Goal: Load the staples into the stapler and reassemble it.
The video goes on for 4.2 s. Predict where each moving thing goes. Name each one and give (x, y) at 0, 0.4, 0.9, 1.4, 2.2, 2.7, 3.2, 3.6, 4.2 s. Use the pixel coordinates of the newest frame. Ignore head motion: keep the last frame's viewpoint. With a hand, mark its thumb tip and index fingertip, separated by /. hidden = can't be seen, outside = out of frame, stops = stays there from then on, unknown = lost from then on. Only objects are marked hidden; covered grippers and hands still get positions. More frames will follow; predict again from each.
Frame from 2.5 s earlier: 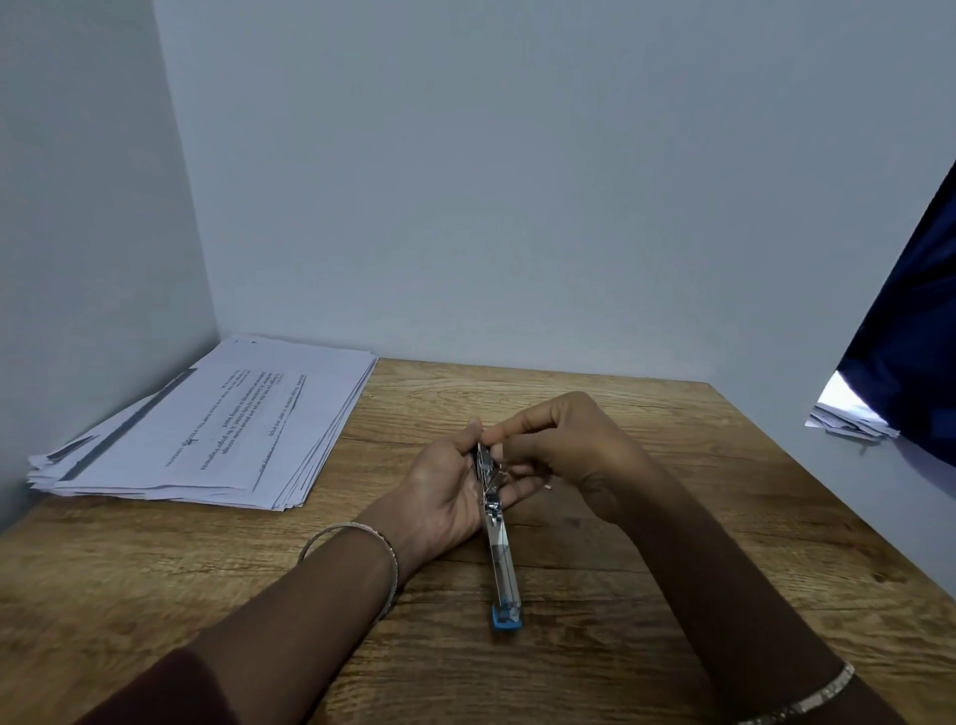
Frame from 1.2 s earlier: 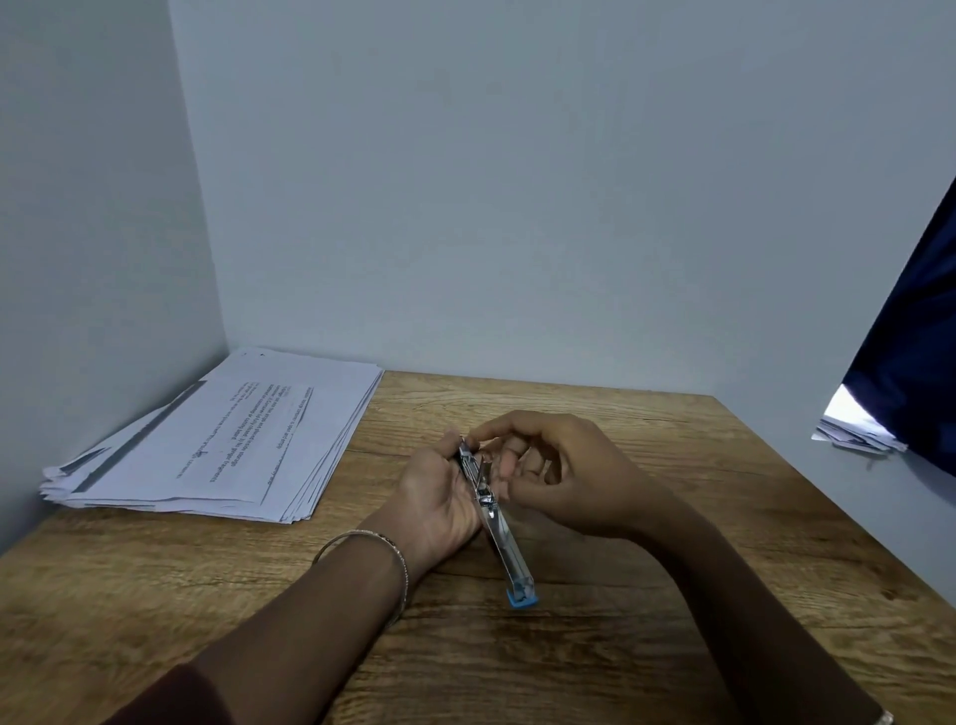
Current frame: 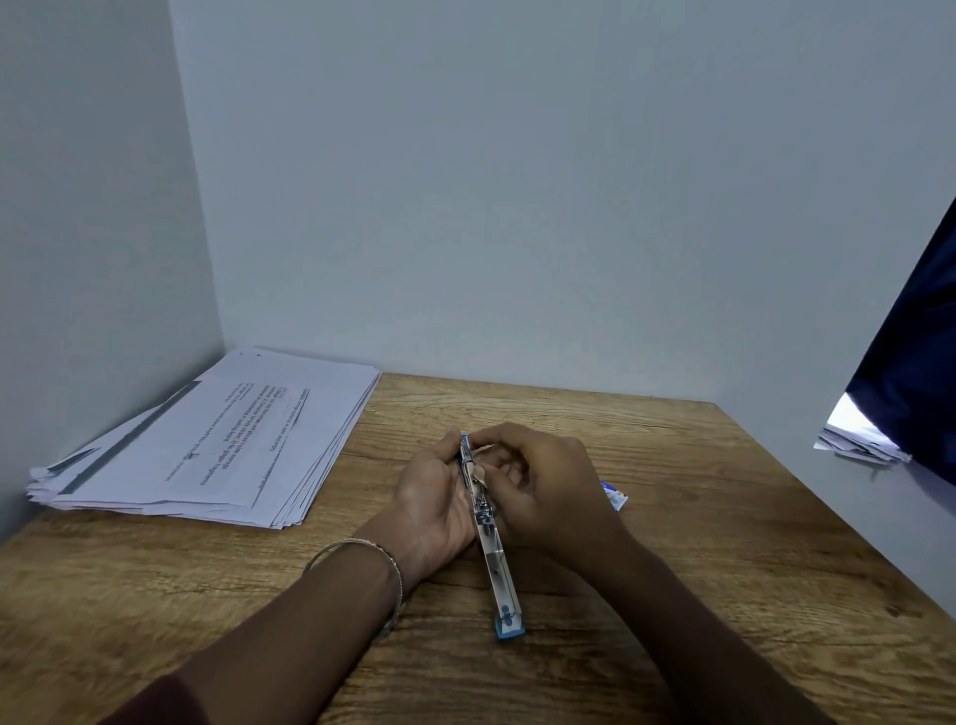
silver stapler with blue tips: (485, 522) (491, 526) (487, 521) (493, 527) (466, 500) (460, 444) (485, 430) (487, 425) (491, 459)
left hand: (467, 420)/(527, 445) (466, 423)/(527, 439) (459, 430)/(523, 441) (468, 433)/(537, 452) (432, 412)/(460, 432) (443, 390)/(507, 410) (520, 411)/(520, 420) (520, 417)/(515, 416) (307, 429)/(276, 420)
right hand: (483, 463)/(467, 441) (479, 465)/(475, 462) (481, 459)/(479, 456) (488, 465)/(485, 466) (479, 521)/(457, 458) (461, 451)/(464, 439) (483, 452)/(471, 419) (484, 451)/(479, 408) (482, 460)/(481, 453)

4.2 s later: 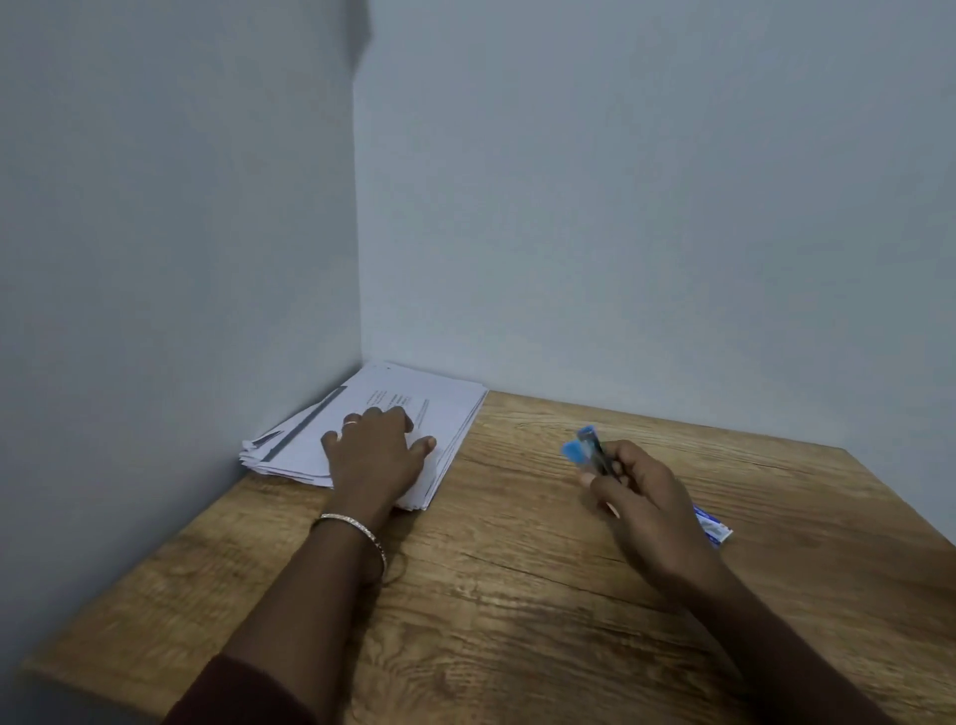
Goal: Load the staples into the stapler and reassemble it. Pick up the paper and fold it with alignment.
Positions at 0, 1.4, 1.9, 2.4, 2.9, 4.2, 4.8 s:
silver stapler with blue tips: (597, 469) (560, 522) (567, 539) stops
printed paper with gray panels: (372, 404) (354, 442) (496, 387) (621, 475) outside outside outside
left hand: (432, 432)/(407, 422) (341, 444)/(294, 441) (461, 399)/(470, 375) (510, 457)/(509, 423) outside/(565, 720) (512, 671)/(481, 699) (483, 680)/(470, 641)
right hand: (584, 475)/(583, 468) (523, 501)/(515, 501) (573, 422)/(600, 383) (667, 436)/(668, 421) outside/(660, 683) (633, 677)/outside (627, 675)/(675, 705)

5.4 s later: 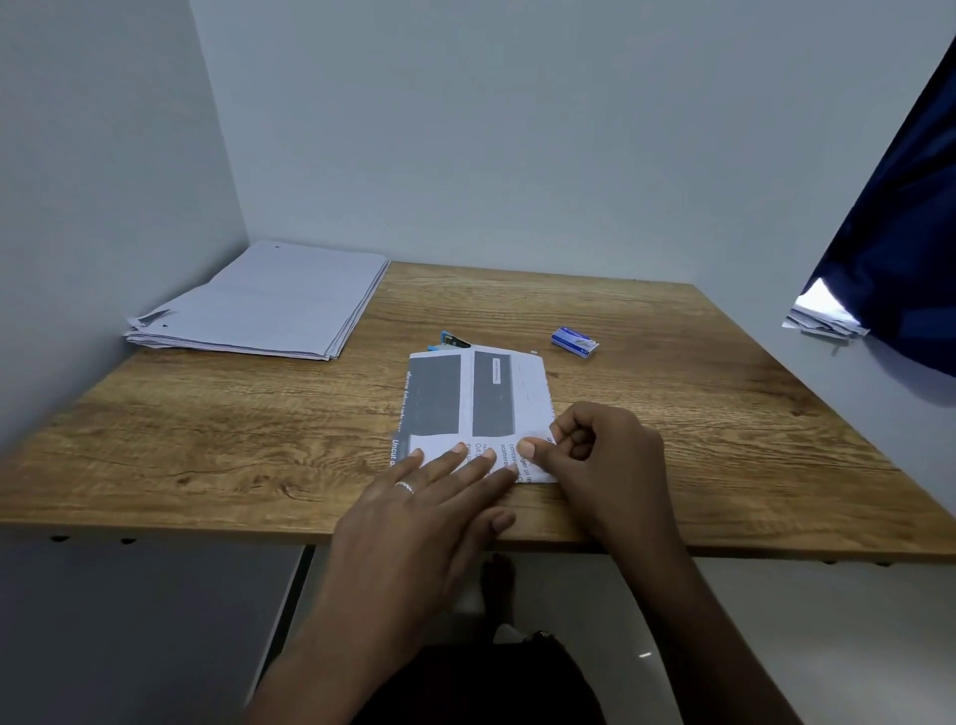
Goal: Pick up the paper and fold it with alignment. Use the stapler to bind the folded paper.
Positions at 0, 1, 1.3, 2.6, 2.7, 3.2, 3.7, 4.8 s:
printed paper with gray panels: (474, 416) (485, 420) (491, 421) (496, 428) (498, 430) (488, 405) (424, 259) (409, 235)
left hand: (500, 505)/(509, 478) (518, 527)/(528, 490) (518, 526)/(531, 492) (442, 458)/(406, 468) (443, 455)/(413, 477) (418, 456)/(373, 426) (419, 337)/(427, 320) (424, 291)/(420, 279)
right hand: (522, 441)/(550, 447) (565, 491)/(557, 479) (572, 486)/(571, 489) (551, 483)/(570, 425) (551, 468)/(579, 410) (540, 462)/(541, 410) (476, 289)/(480, 279) (434, 357)/(452, 335)

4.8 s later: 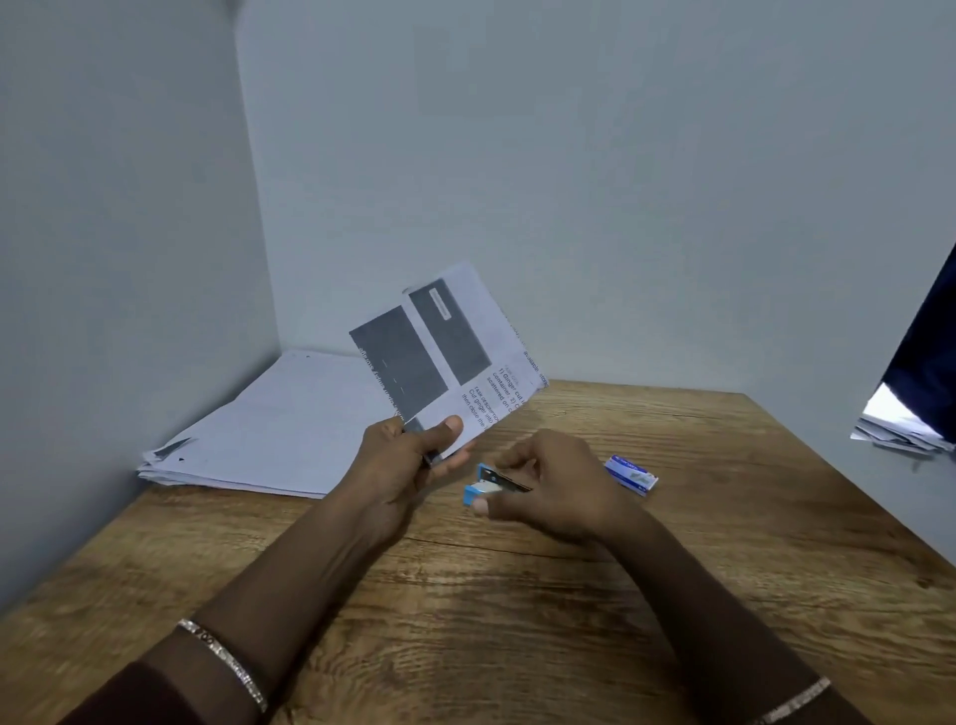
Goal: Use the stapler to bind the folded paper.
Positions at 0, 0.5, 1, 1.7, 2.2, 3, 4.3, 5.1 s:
silver stapler with blue tips: (499, 486) (501, 460) (499, 460) (500, 452) (531, 441) (549, 425) (549, 422) (517, 461)
printed paper with gray panels: (447, 362) (438, 356) (465, 350) (460, 357) (471, 378) (476, 424) (490, 377) (452, 366)
left hand: (462, 423)/(457, 406) (461, 417)/(459, 407) (474, 418)/(474, 412) (462, 404)/(473, 410) (468, 416)/(469, 412) (477, 410)/(481, 408) (484, 420)/(494, 426) (466, 420)/(467, 408)
right hand: (473, 503)/(491, 469) (487, 449)/(481, 442) (485, 444)/(475, 438) (498, 423)/(473, 432) (505, 445)/(492, 407) (501, 412)/(503, 418) (514, 425)/(510, 381) (491, 411)/(481, 430)

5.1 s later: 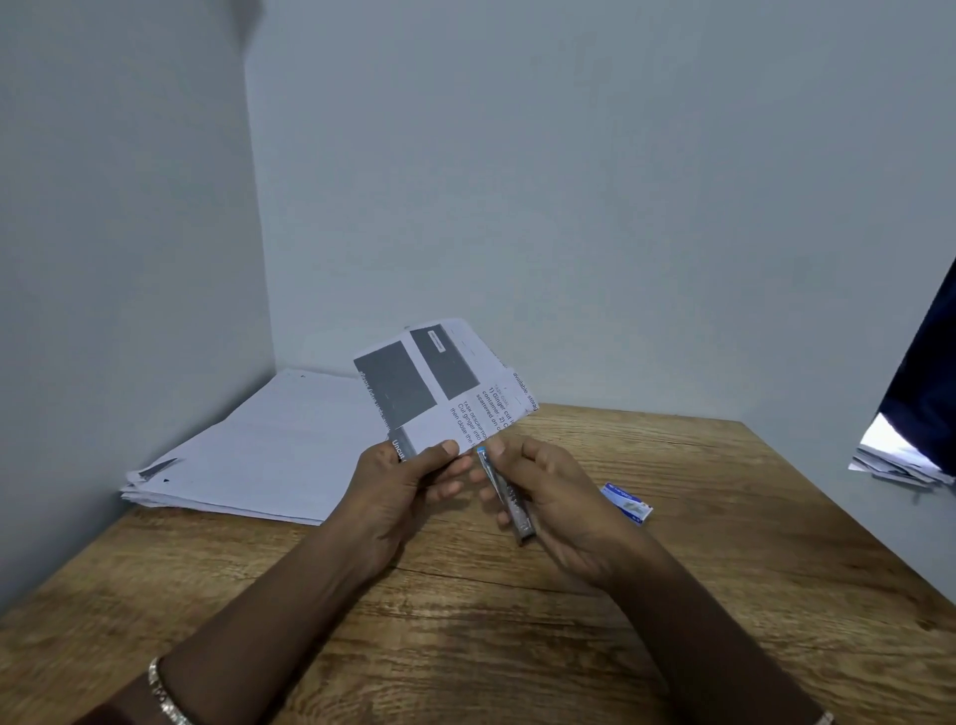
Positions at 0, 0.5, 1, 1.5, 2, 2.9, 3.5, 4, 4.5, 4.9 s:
silver stapler with blue tips: (506, 490) (506, 486) (511, 487) (514, 488) (562, 449) (534, 454) (549, 445) (565, 435) (562, 436) (489, 486)
printed paper with gray panels: (445, 390) (452, 388) (464, 383) (464, 382) (441, 384) (451, 442) (462, 453) (477, 402) (448, 388) (451, 382)
left hand: (458, 446)/(459, 433) (458, 438)/(468, 433) (468, 449)/(472, 448) (473, 453)/(477, 456) (454, 442)/(461, 443) (476, 446)/(466, 412) (437, 419)/(450, 400) (425, 400)/(460, 470) (447, 451)/(443, 453) (453, 445)/(450, 454)
right hand: (482, 437)/(472, 456) (490, 445)/(478, 439) (499, 445)/(481, 443) (493, 441)/(484, 441) (504, 437)/(534, 436) (481, 449)/(489, 443) (498, 447)/(495, 422) (524, 429)/(511, 422) (513, 428)/(530, 424) (452, 479)/(460, 467)

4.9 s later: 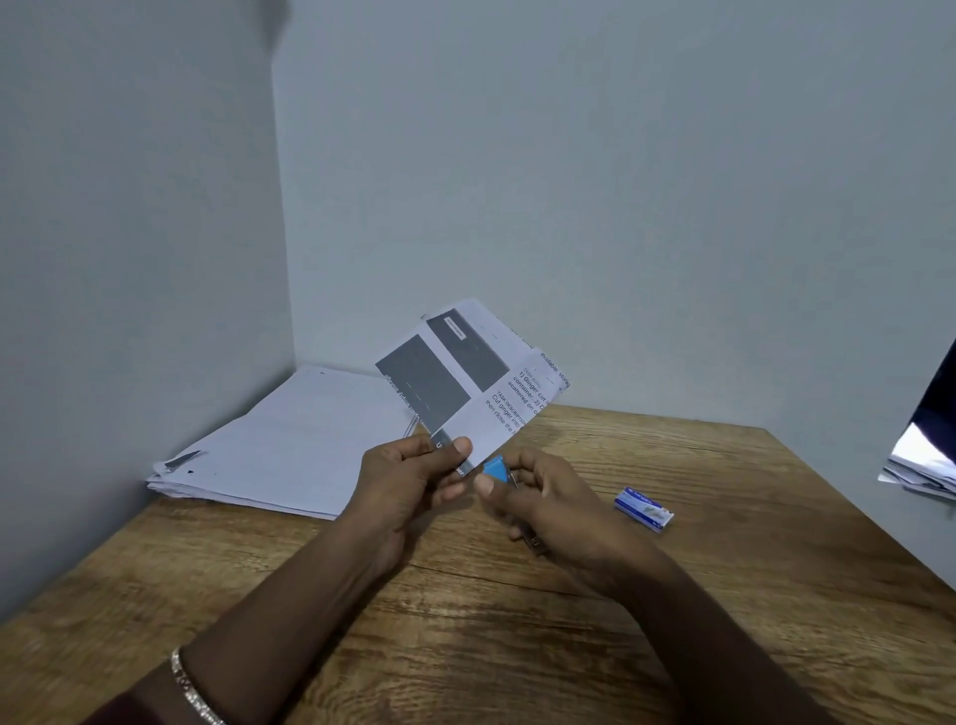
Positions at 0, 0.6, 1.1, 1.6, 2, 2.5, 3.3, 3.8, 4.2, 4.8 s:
silver stapler with blue tips: (508, 486) (507, 486) (519, 474) (521, 482) (575, 450) (543, 461) (557, 449) (560, 447) (569, 444) (563, 465)
printed paper with gray panels: (471, 381) (492, 372) (505, 363) (477, 372) (479, 396) (470, 428) (481, 439) (479, 438) (483, 439) (488, 431)
left hand: (472, 444)/(469, 453) (484, 446)/(466, 457) (479, 426)/(490, 450) (469, 421)/(470, 446) (469, 428)/(469, 436) (465, 420)/(428, 403) (457, 415)/(463, 411) (476, 428)/(478, 424) (454, 403)/(477, 416) (442, 456)/(469, 451)
right hand: (471, 478)/(478, 467) (476, 477)/(478, 442) (487, 464)/(493, 440) (490, 449)/(487, 442) (529, 445)/(532, 442) (501, 454)/(505, 441) (506, 443)/(512, 442) (512, 440)/(511, 429) (521, 437)/(511, 423) (523, 459)/(523, 441)

